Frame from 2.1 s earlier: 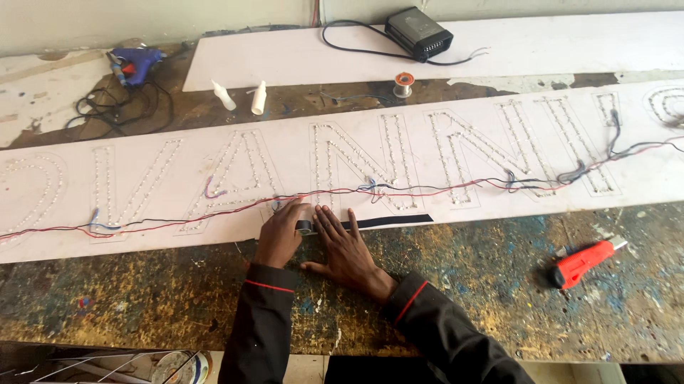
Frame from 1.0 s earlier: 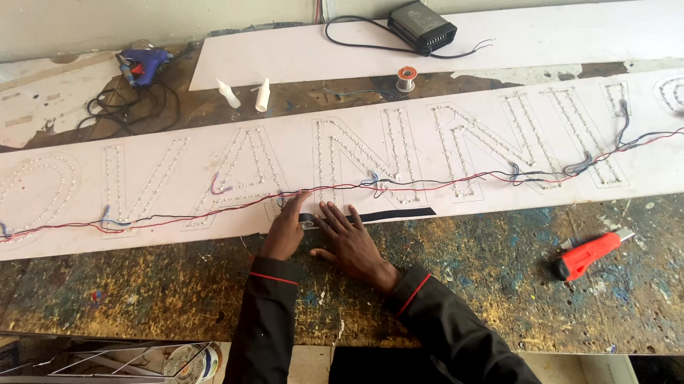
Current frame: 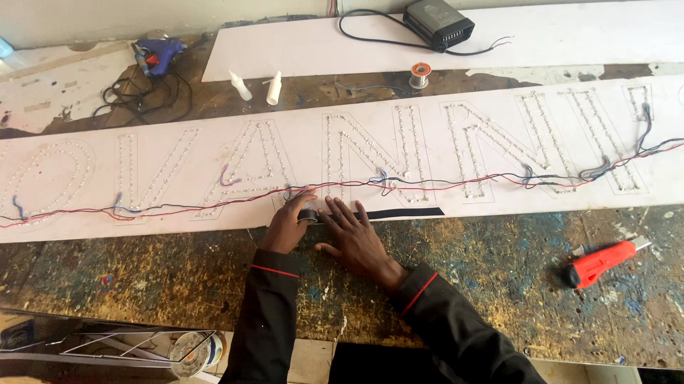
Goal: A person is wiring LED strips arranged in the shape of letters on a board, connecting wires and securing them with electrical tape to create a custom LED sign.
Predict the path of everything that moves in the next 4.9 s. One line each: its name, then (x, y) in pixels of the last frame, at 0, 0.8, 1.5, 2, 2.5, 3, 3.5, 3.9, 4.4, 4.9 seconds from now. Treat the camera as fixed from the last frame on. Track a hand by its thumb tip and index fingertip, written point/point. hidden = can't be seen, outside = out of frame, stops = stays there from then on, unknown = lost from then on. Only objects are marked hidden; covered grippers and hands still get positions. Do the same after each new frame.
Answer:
red and black twisted wires: (385, 183) (385, 183) (389, 184) (401, 177) stops
left hand: (307, 214)/(317, 194) (324, 219)/(328, 202) (381, 196)/(378, 191) (396, 180)/(395, 182) (395, 179)/(396, 179) (392, 178)/(394, 181) (393, 180)/(395, 183) (393, 183)/(396, 183) (388, 185)/(390, 189) (388, 183)/(393, 182)
right hand: (312, 248)/(317, 212) (315, 247)/(324, 211) (400, 188)/(394, 184) (408, 181)/(406, 181) (403, 180)/(402, 178) (400, 180)/(400, 179) (400, 184)/(399, 185) (401, 186)/(401, 184) (404, 182)/(405, 194) (407, 181)/(405, 179)

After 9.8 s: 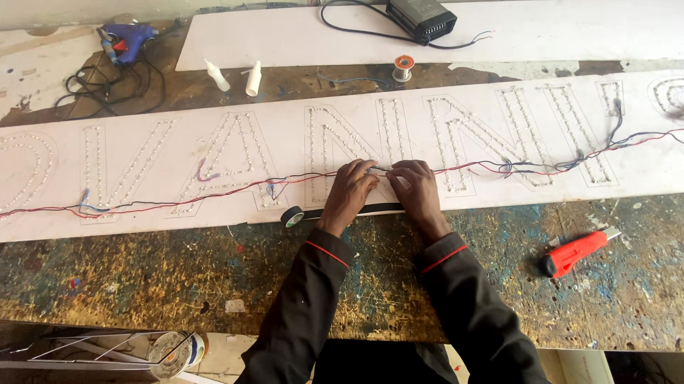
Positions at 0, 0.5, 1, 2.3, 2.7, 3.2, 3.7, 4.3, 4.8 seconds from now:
left hand: (377, 185)/(376, 183) (400, 200)/(392, 203) (394, 205)/(397, 208) (377, 178)/(375, 180) (376, 184)/(373, 184) (376, 181)/(372, 183) (375, 180)/(370, 184) (378, 181)/(378, 180) (377, 179)/(376, 180)
right hand: (387, 176)/(388, 175) (391, 182)/(390, 175) (388, 176)/(389, 176) (380, 181)/(381, 181) (380, 184)/(380, 182) (380, 189)/(381, 181) (383, 181)/(384, 178) stops

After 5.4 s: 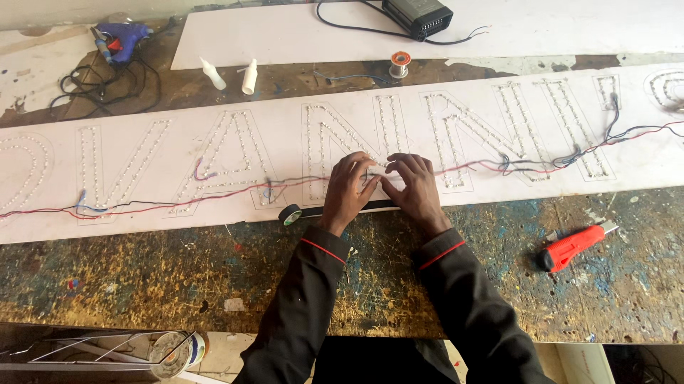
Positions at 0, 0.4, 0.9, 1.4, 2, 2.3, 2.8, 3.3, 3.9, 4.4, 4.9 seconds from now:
black electrical tape roll: (290, 214) (290, 214) (290, 214) (290, 214) (290, 214) (290, 214) (290, 214) (290, 214) (332, 238) (329, 225) (329, 225)
long white board with LED letters: (351, 151) (351, 151) (351, 151) (351, 151) (351, 151) (351, 151) (351, 151) (355, 158) (388, 185) (392, 172) (392, 172)
left hand: (378, 176)/(376, 166) (378, 182)/(376, 168) (392, 194)/(393, 192) (400, 209)/(402, 206) (378, 243)/(375, 207) (369, 229)/(362, 198) (361, 213)/(369, 210) (349, 215)/(357, 196) (396, 244)/(401, 227) (395, 244)/(400, 227) (389, 222)/(395, 208)
right hand: (379, 177)/(386, 173) (407, 167)/(400, 159) (428, 158)/(421, 152) (396, 180)/(391, 174) (383, 233)/(390, 203) (389, 230)/(392, 204) (383, 216)/(379, 203) (402, 209)/(390, 197) (455, 238)/(435, 225) (421, 243)/(406, 226) (443, 215)/(422, 201)

